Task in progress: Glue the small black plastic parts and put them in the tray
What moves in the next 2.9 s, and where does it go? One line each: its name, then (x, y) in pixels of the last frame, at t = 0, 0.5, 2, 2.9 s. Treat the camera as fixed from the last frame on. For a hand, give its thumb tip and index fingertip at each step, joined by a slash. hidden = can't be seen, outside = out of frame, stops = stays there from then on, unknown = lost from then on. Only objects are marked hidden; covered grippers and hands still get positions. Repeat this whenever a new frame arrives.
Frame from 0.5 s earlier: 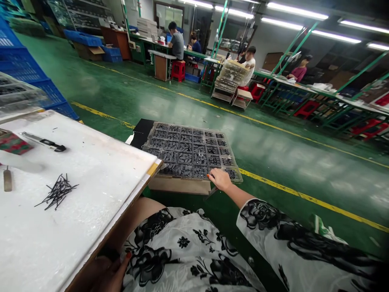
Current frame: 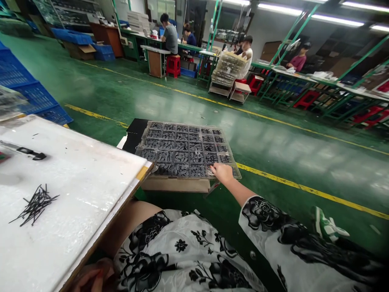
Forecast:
right hand: (212, 171)/(214, 168) (212, 169)/(214, 169) (218, 173)/(219, 169) (144, 234)/(155, 222)

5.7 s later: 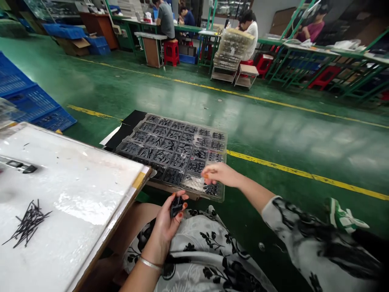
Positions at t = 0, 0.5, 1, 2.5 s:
right hand: (209, 179)/(207, 177) (190, 171)/(190, 162) (190, 174)/(191, 164) unknown

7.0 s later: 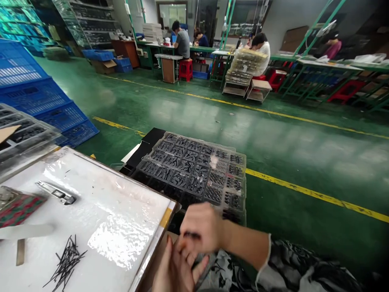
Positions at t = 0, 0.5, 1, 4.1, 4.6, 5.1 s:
handful of small black plastic parts: (191, 238) (184, 269) (177, 279) hidden hidden hidden
left hand: (180, 240)/(188, 236) (182, 247)/(182, 244) (181, 253)/(181, 254) unknown
right hand: (178, 231)/(184, 227) (196, 192)/(194, 192) (213, 156)/(216, 153) (221, 159)/(223, 157) unknown

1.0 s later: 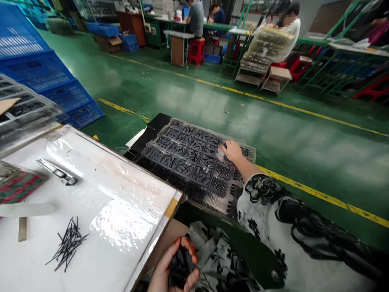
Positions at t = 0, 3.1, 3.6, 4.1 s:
right hand: (222, 146)/(225, 144) (231, 150)/(233, 149) unknown

